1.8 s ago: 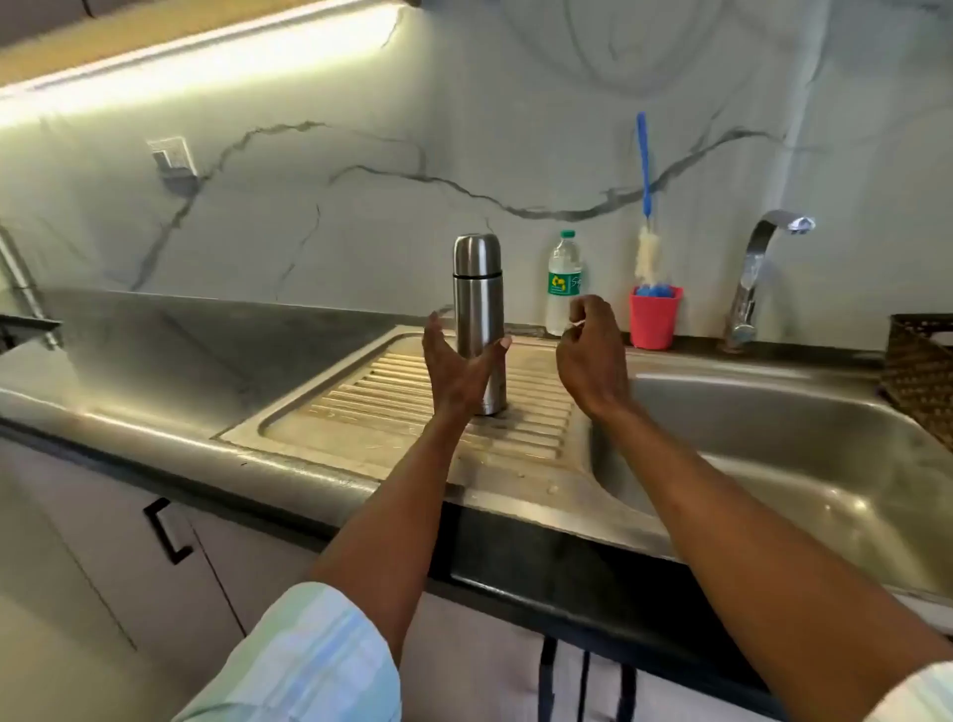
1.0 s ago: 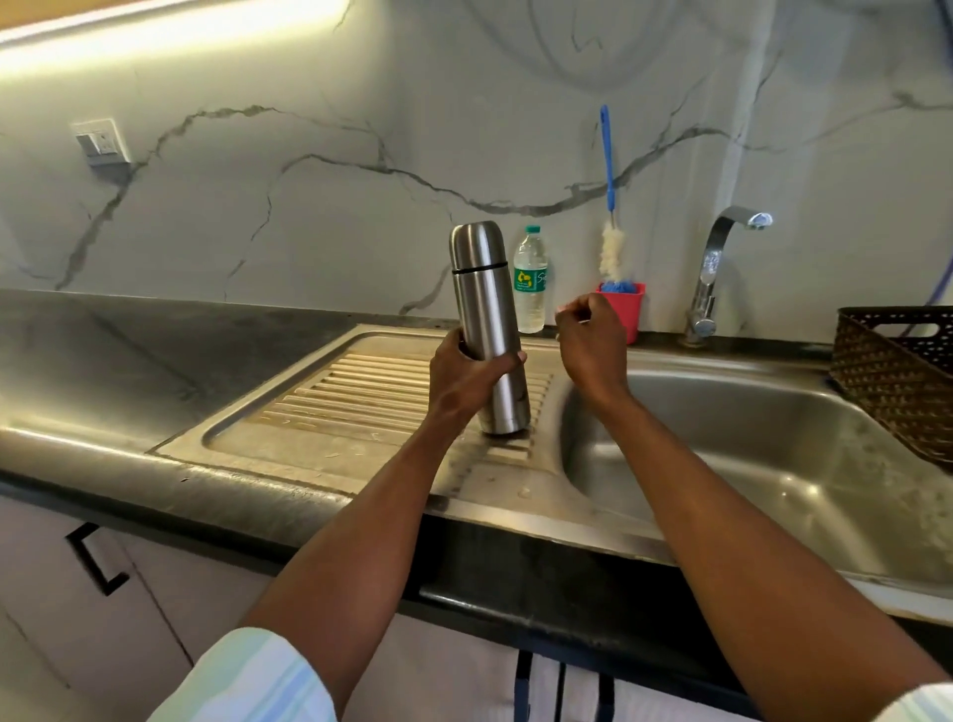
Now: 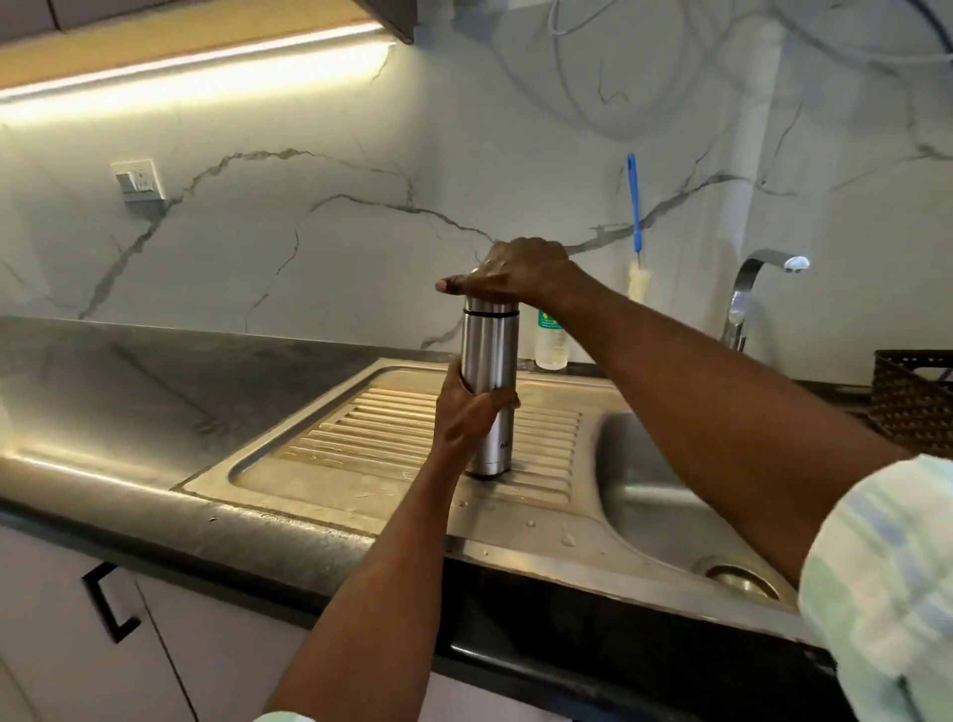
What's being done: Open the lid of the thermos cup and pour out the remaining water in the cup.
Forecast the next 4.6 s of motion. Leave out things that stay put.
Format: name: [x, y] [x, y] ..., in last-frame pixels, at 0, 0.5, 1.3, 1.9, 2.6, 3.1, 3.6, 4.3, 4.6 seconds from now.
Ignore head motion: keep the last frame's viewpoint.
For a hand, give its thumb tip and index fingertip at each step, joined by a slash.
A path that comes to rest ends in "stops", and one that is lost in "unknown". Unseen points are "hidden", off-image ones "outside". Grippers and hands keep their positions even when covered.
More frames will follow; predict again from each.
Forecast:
steel cup lid: [491, 295] [486, 297] [488, 293] [489, 293] [490, 293] [490, 292] [490, 292] [551, 300] [530, 449]
left hand: [519, 399]/[481, 361] [522, 399]/[484, 360] [525, 398]/[484, 360] [521, 397]/[479, 361] [524, 395]/[478, 359] [522, 395]/[476, 359] [523, 395]/[476, 359] [501, 376]/[476, 364] [483, 360]/[477, 368]
right hand: [442, 281]/[497, 275] [452, 298]/[466, 285] [458, 290]/[461, 274] [440, 276]/[483, 267] [457, 301]/[489, 289] [448, 298]/[488, 284] [444, 302]/[488, 284] [540, 309]/[553, 274] [532, 474]/[519, 425]

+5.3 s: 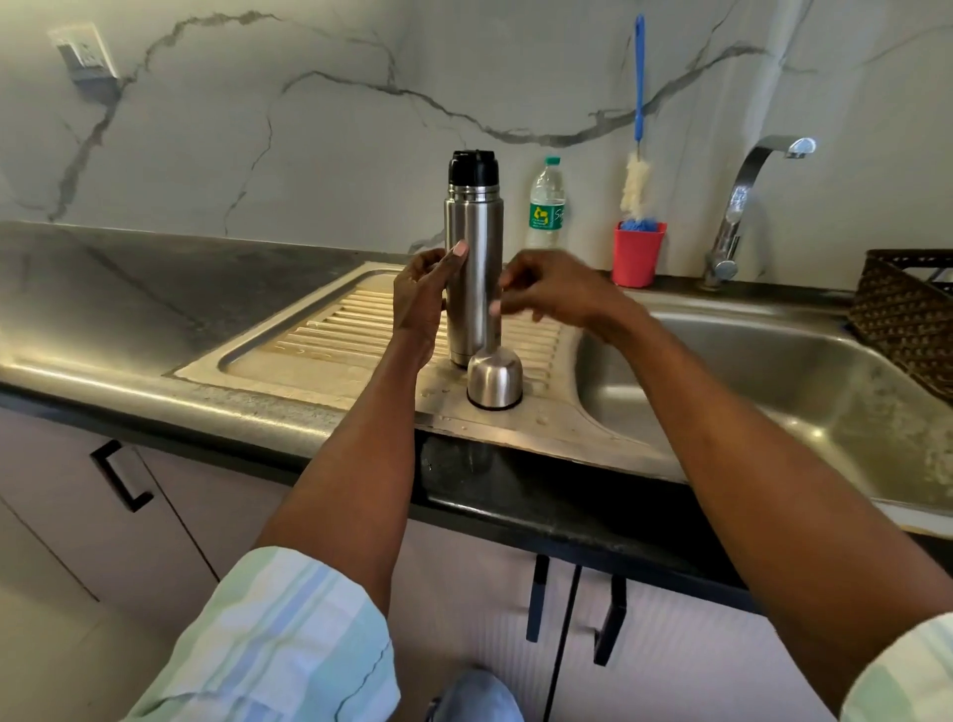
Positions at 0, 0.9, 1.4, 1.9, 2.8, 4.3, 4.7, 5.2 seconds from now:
left hand: [466, 248]/[460, 258] [507, 274]/[473, 251] stops
right hand: [493, 311]/[499, 292] [438, 171]/[475, 154] [470, 185]/[449, 180] [472, 185]/[462, 184] [428, 172]/[477, 175] [430, 171]/[460, 151] [449, 162]/[457, 151] [454, 161]/[446, 146]

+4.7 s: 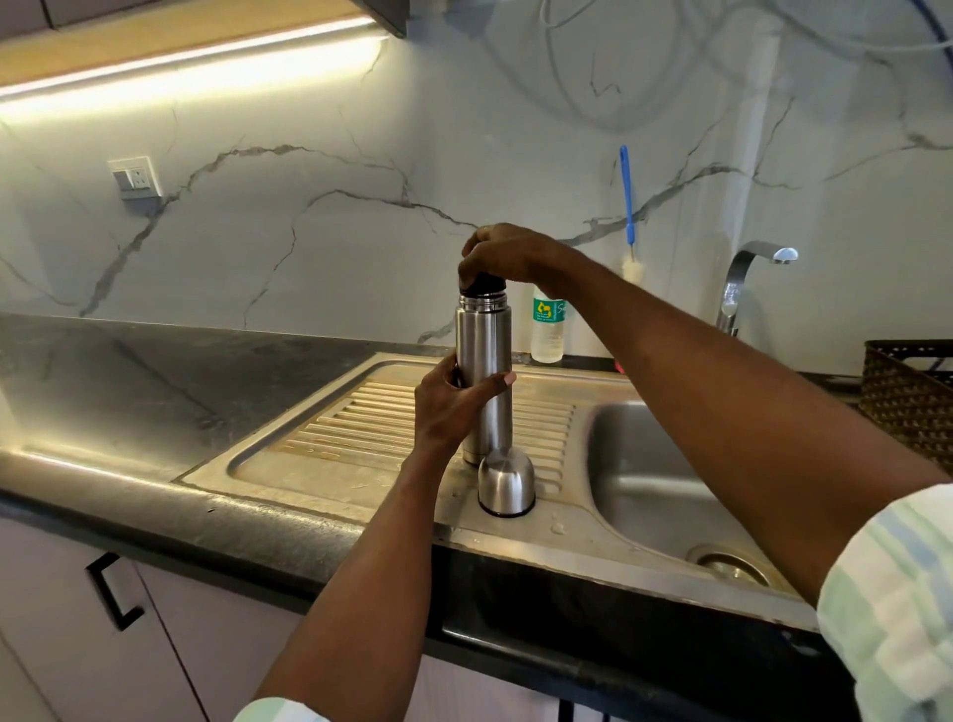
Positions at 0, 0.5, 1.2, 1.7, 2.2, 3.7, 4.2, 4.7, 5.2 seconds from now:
steel thermos body: [485, 378] [486, 378] [489, 381] [488, 378] [488, 374] [489, 370] [494, 367] [628, 346] [775, 415]
black thermos stopper: [482, 278] [483, 278] [485, 287] [483, 282] [487, 253] [434, 470] stops
left hand: [511, 376]/[476, 352] [511, 375]/[477, 348] [515, 376]/[480, 353] [514, 376]/[481, 351] [514, 377]/[483, 351] [420, 372]/[422, 388] [525, 389]/[490, 353] [658, 363]/[612, 329] [808, 424]/[750, 403]
right hand: [458, 279]/[466, 266] [463, 278]/[455, 263] [438, 283]/[481, 258] [440, 288]/[486, 265] [483, 258]/[479, 236] [474, 388]/[476, 402] [578, 394]/[569, 396] [707, 409]/[715, 371] [749, 459]/[753, 417]

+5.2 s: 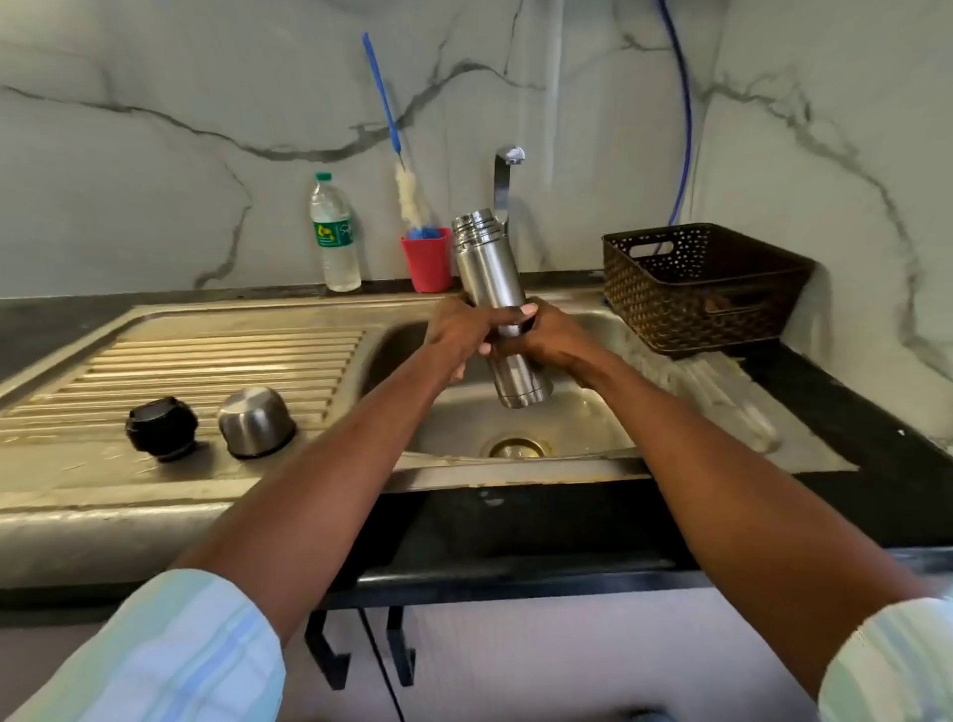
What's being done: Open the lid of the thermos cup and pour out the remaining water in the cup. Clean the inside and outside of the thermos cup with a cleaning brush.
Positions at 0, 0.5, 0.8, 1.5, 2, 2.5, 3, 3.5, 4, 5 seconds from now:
steel thermos body: [499, 308] [559, 350] [571, 371] [577, 375] [561, 373] [557, 365] [550, 347] [545, 340] [545, 349] [441, 325]
left hand: [530, 312]/[497, 301] [451, 369]/[441, 366] [437, 382]/[421, 369] [437, 381]/[424, 359] [435, 376]/[424, 364] [432, 374]/[425, 365] [435, 374]/[428, 371] [436, 374]/[429, 369] [431, 373]/[427, 370] [438, 302]/[472, 340]
right hand: [487, 352]/[497, 314] [543, 378]/[562, 327] [561, 401]/[555, 351] [572, 401]/[558, 357] [557, 395]/[542, 354] [554, 387]/[537, 346] [538, 377]/[522, 336] [543, 384]/[521, 337] [537, 370]/[533, 331] [447, 363]/[449, 300]

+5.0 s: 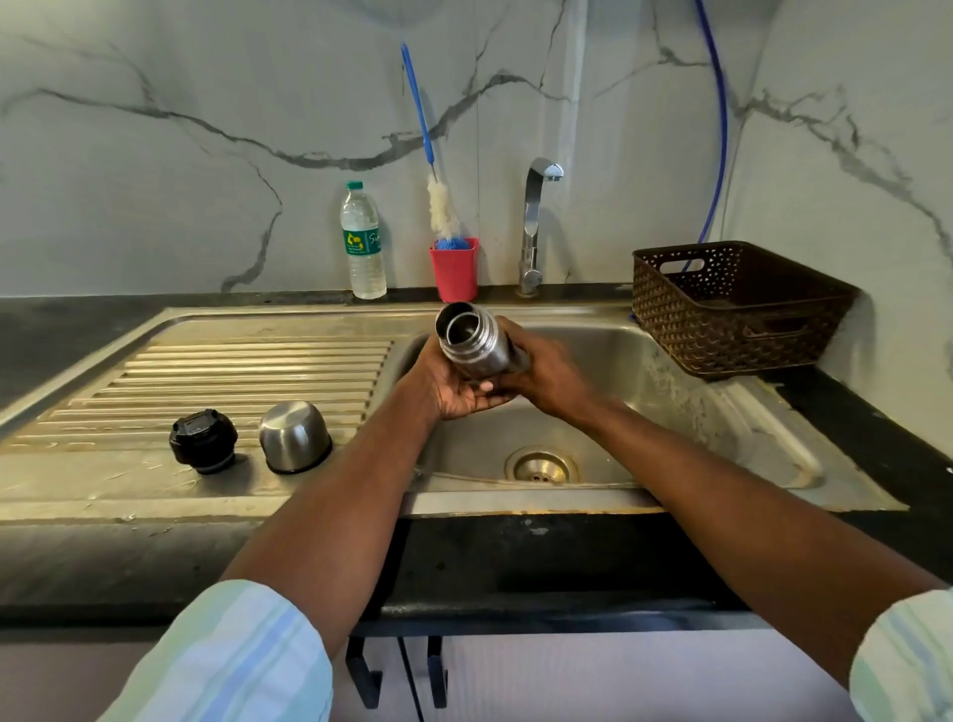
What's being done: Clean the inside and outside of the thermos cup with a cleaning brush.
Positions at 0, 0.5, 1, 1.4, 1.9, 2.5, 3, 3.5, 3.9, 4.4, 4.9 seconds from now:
steel thermos body: [479, 345] [417, 294] [409, 298] [410, 302] [415, 296] [405, 301] [388, 309] [379, 311] [381, 305] [409, 302] [364, 294]
blue and white bottle brush: [432, 168] [432, 168] [429, 168] [436, 135] [474, 28] [690, 214] [657, 300] [655, 302] [642, 315] [600, 338] [544, 346]
left hand: [474, 320]/[506, 358] [395, 273]/[415, 291] [384, 272]/[417, 279] [385, 273]/[412, 285] [389, 270]/[415, 282] [387, 268]/[390, 294] [371, 278]/[350, 324] [367, 281]/[346, 328] [392, 279]/[369, 309] [427, 285]/[410, 307] [374, 274]/[358, 302]
right hand: [483, 382]/[486, 318] [460, 251]/[466, 256] [429, 229]/[449, 229] [434, 200]/[449, 203] [446, 118]/[470, 116] [562, 235]/[585, 220] [545, 291]/[561, 288] [546, 304]/[557, 302] [526, 325]/[536, 319] [495, 326]/[514, 323] [445, 368]/[454, 381]

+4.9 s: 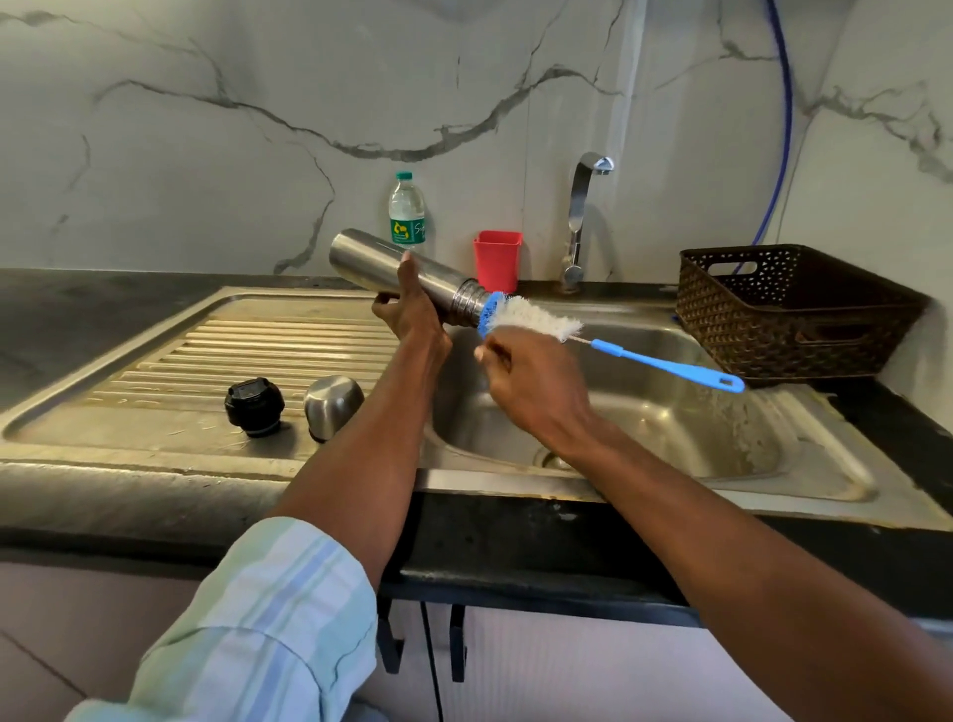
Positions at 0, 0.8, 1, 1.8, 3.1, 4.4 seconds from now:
steel thermos body: [408, 278] [411, 257] [434, 259] [415, 270] [477, 253] [514, 272]
blue and white bottle brush: [582, 339] [526, 361] [525, 356] [466, 330] [526, 327] [632, 408]
left hand: [420, 259]/[402, 287] [430, 247]/[422, 267] [451, 248]/[442, 269] [436, 255]/[434, 277] [495, 249]/[495, 272] [531, 261]/[534, 281]
right hand: [483, 352]/[491, 365] [516, 358]/[518, 385] [518, 358]/[518, 381] [499, 362]/[489, 386] [533, 334]/[526, 360] [561, 330]/[565, 331]

